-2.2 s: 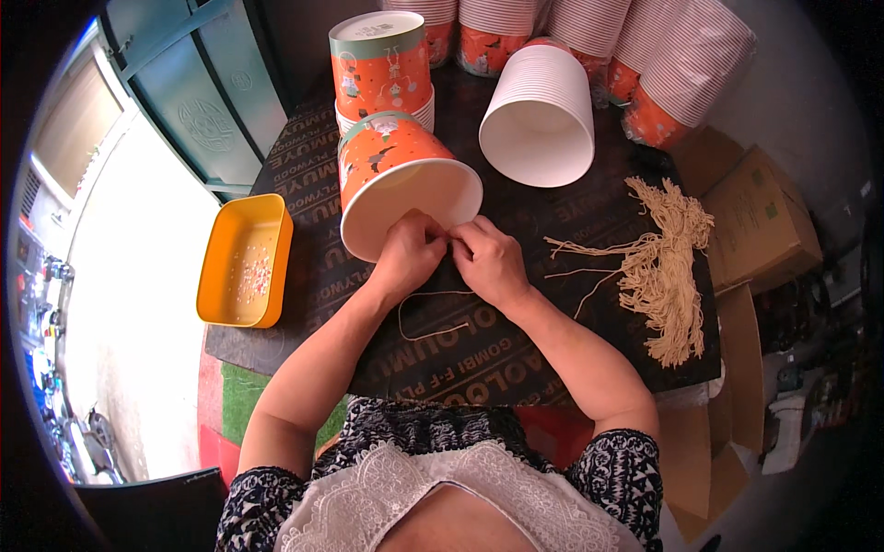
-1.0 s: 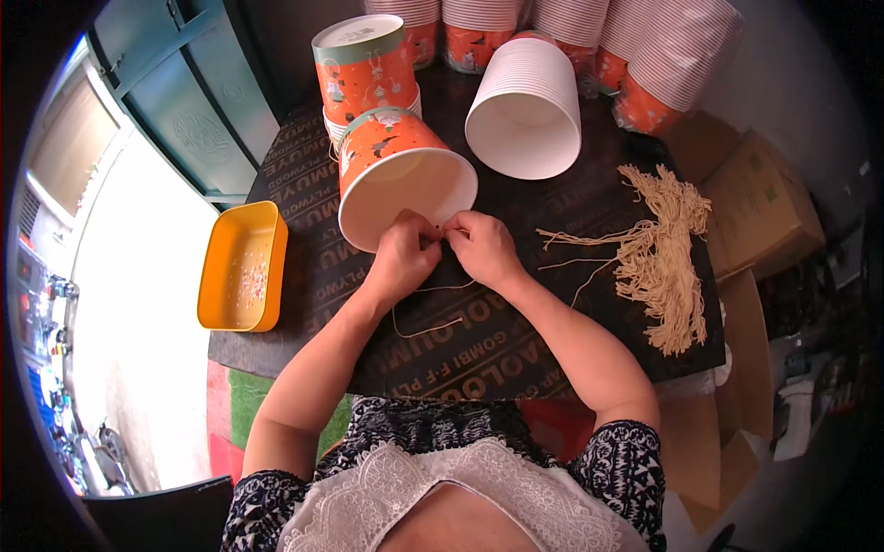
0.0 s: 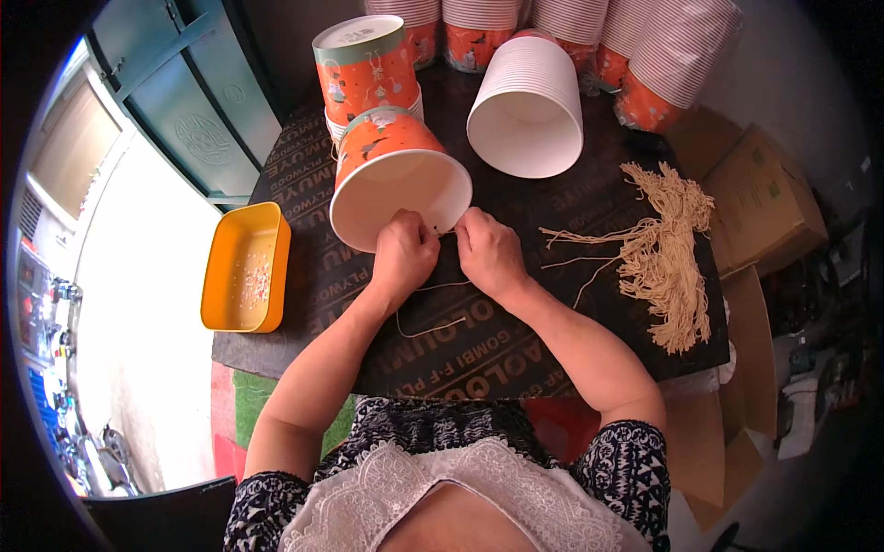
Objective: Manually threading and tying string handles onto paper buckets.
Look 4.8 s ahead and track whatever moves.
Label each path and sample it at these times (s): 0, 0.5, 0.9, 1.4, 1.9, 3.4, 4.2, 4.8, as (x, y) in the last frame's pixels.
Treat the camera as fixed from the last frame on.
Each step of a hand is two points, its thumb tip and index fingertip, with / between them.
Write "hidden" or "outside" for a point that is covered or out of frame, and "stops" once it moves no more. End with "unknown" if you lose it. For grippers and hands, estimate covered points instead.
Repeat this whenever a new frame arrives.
orange patterned paper bucket: (396, 179) (393, 179) (403, 178) (414, 178) (408, 190) (441, 191) (424, 171) (339, 146)
piece of tan string: (421, 288) (424, 286) (432, 284) (416, 326) (449, 319) (496, 262) (476, 277) (439, 216)
left hand: (426, 233)/(421, 235) (422, 233)/(415, 233) (427, 236)/(416, 236) (450, 233)/(432, 239) (467, 257)/(465, 254) (489, 294)/(466, 292) (377, 205)/(378, 199) (337, 182)/(379, 177)
right hand: (459, 226)/(465, 225) (461, 231)/(468, 231) (451, 219)/(462, 225) (464, 208)/(474, 221) (463, 237)/(479, 236) (512, 189)/(515, 185) (497, 196)/(503, 157) (464, 228)/(464, 224)

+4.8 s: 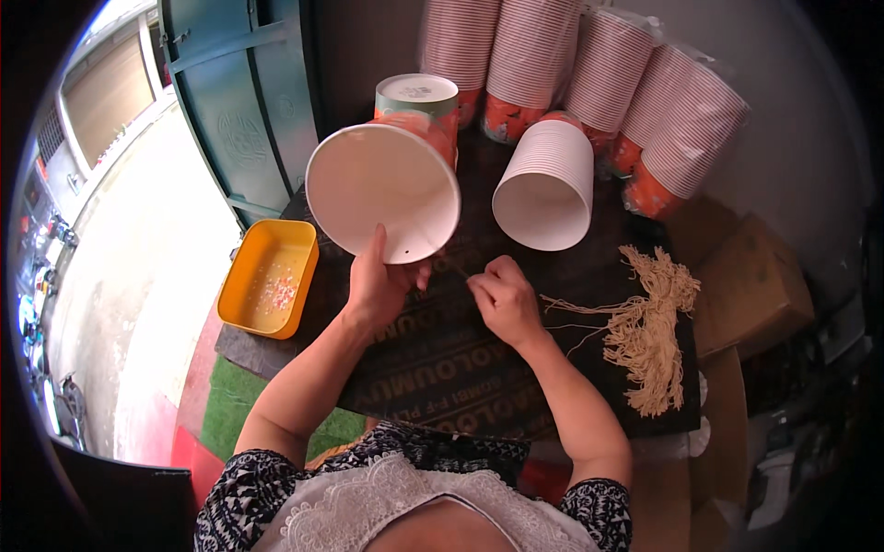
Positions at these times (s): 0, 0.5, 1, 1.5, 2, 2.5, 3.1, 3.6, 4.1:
orange patterned paper bucket: (385, 189) (427, 208) (393, 195) (407, 200) (401, 200) (409, 207) (402, 200) (338, 196) (391, 190)
piece of tan string: (457, 269) (471, 276) (441, 273) (414, 284) (411, 280) (422, 279) (417, 273) (412, 248) (418, 290)
left hand: (378, 221)/(414, 225) (396, 235)/(416, 256) (399, 239)/(442, 251) (410, 242)/(465, 260) (412, 246)/(461, 258) (423, 257)/(465, 275) (413, 250)/(458, 248) (378, 235)/(419, 236) (391, 237)/(415, 304)
right hand: (477, 284)/(477, 281) (538, 248)/(528, 239) (542, 257)/(508, 259) (495, 283)/(472, 299) (507, 273)/(482, 293) (524, 269)/(509, 297) (523, 266)/(507, 292) (514, 256)/(504, 254) (501, 258)/(495, 245)

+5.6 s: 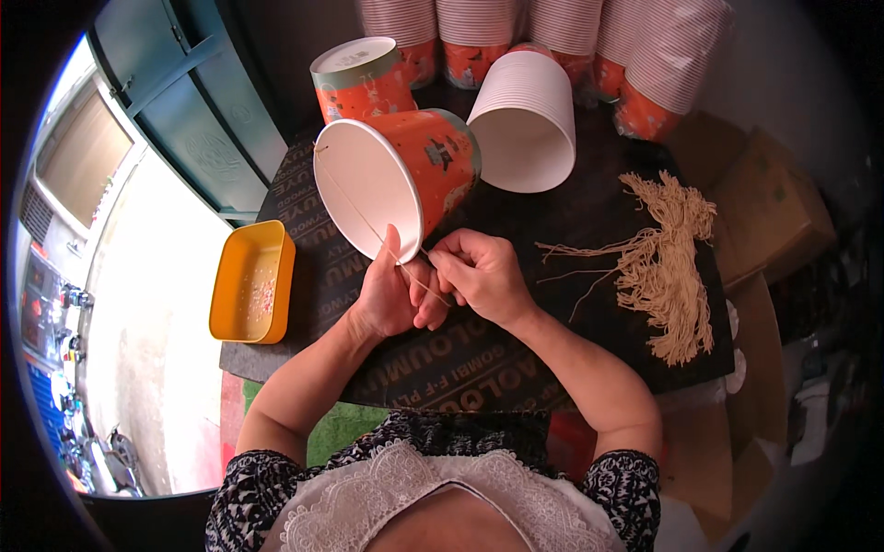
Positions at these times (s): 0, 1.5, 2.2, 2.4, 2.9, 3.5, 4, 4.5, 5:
orange patterned paper bucket: (392, 179) (409, 185) (424, 185) (422, 187) (396, 210) (378, 227) (382, 226) (383, 224) (394, 219)
piece of tan string: (398, 261) (415, 247) (421, 275) (418, 274) (434, 254) (439, 295) (440, 294) (437, 286) (437, 286)
left hand: (380, 225)/(404, 301) (410, 231)/(445, 268) (399, 264)/(411, 239) (391, 263)/(390, 218) (429, 266)/(439, 263) (435, 264)/(431, 262) (431, 260)/(430, 258) (426, 261)/(424, 253) (423, 266)/(423, 265)
right hand: (435, 253)/(435, 263) (450, 238)/(453, 264) (471, 228)/(471, 251) (471, 228)/(471, 251) (452, 243)/(454, 261) (444, 255)/(446, 268) (444, 256)/(448, 265) (453, 275)/(460, 272) (458, 265)/(456, 264)

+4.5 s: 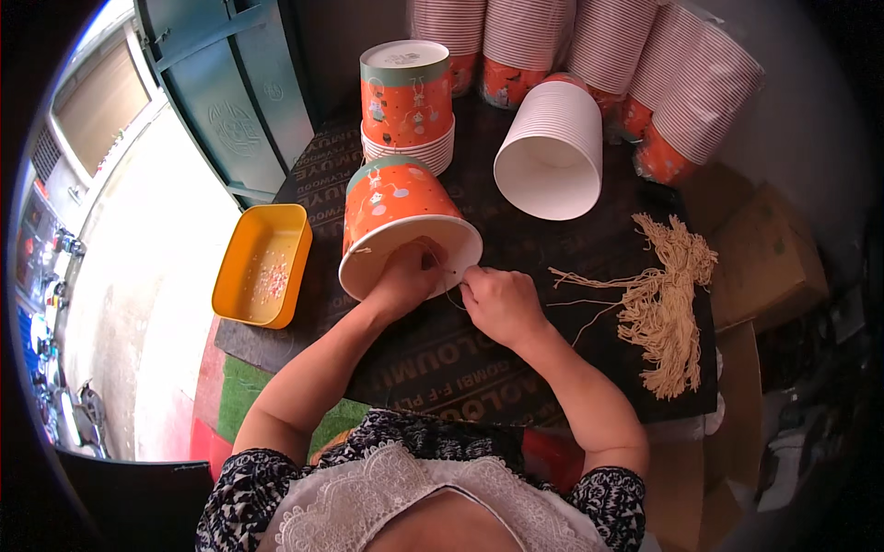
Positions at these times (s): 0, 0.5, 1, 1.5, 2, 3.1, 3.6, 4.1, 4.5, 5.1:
orange patterned paper bucket: (405, 226) (416, 223) (410, 224) (412, 222) (413, 224) (422, 222) (416, 219) stops
piece of tan string: (449, 295) (448, 295) (448, 292) (450, 296) (440, 265) (440, 274) stops
left hand: (441, 270)/(440, 261) (437, 274)/(436, 273) (434, 271)/(432, 269) (446, 265)/(448, 270) (444, 263)/(448, 270) (455, 269)/(452, 272) (456, 271)/(452, 269) (458, 272)/(455, 270) (454, 267)/(452, 268) (452, 278)/(451, 278)
right hand: (467, 287)/(474, 285) (473, 278)/(471, 277) (467, 279)/(468, 273) (468, 280)/(468, 271) (468, 278)/(462, 283) (476, 265)/(475, 264) (469, 270)/(465, 257) (463, 270)/(466, 266) (465, 270)/(469, 266) (468, 263)/(467, 256)

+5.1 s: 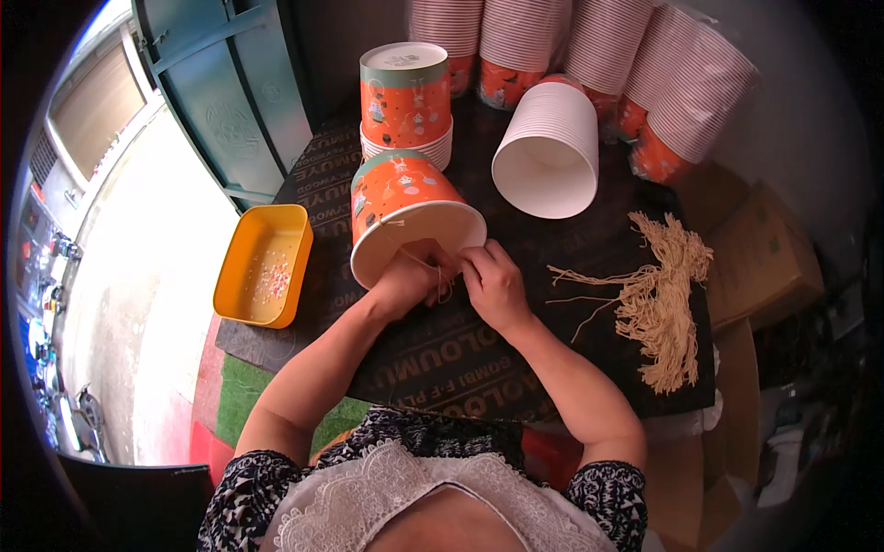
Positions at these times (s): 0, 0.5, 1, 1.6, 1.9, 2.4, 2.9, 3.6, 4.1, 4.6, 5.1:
left hand: (451, 277)/(451, 276) (448, 268)/(452, 260) (448, 271)/(441, 264) (455, 273)/(447, 265) (450, 270)/(445, 262) (455, 271)/(454, 260) (449, 269)/(444, 257) (449, 273)/(446, 260) (447, 266)/(448, 259) (443, 265)/(444, 265) (440, 262)/(445, 260)
right hand: (468, 262)/(467, 255) (470, 260)/(465, 252) (474, 261)/(462, 246) (474, 261)/(459, 251) (475, 262)/(459, 248) (473, 268)/(463, 253) (471, 261)/(459, 245) (468, 265)/(463, 255) (465, 268)/(468, 261) (465, 276)/(468, 272) (463, 281)/(464, 277)

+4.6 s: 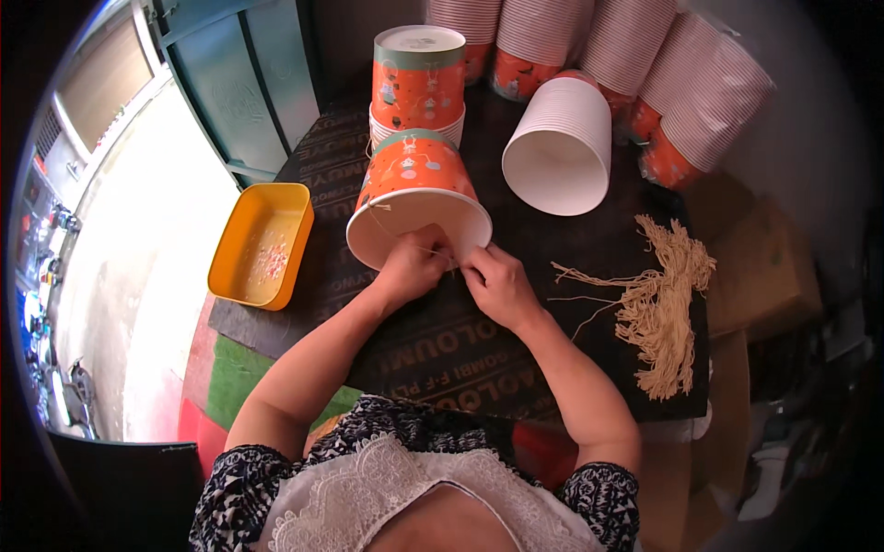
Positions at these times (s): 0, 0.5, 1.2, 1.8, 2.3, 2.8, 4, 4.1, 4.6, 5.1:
piece of tan string: (437, 253) (439, 247) (434, 239) (434, 233) (435, 236) (433, 240) (440, 244) (440, 244) (448, 254) (443, 254)
left hand: (447, 255)/(448, 254) (444, 251)/(449, 249) (442, 250)/(447, 249) (446, 242)/(451, 245) (449, 243)/(453, 247) (446, 239)/(447, 255) (452, 241)/(454, 258) (453, 241)/(456, 257) (462, 240)/(458, 261) (461, 242)/(457, 262)
right hand: (469, 267)/(472, 263) (466, 272)/(467, 268) (471, 271)/(469, 263) (472, 267)/(470, 263) (472, 269)/(471, 267) (473, 270)/(474, 267) (457, 266)/(467, 246) (461, 263)/(466, 248) (483, 247)/(476, 232) (497, 246)/(503, 257)

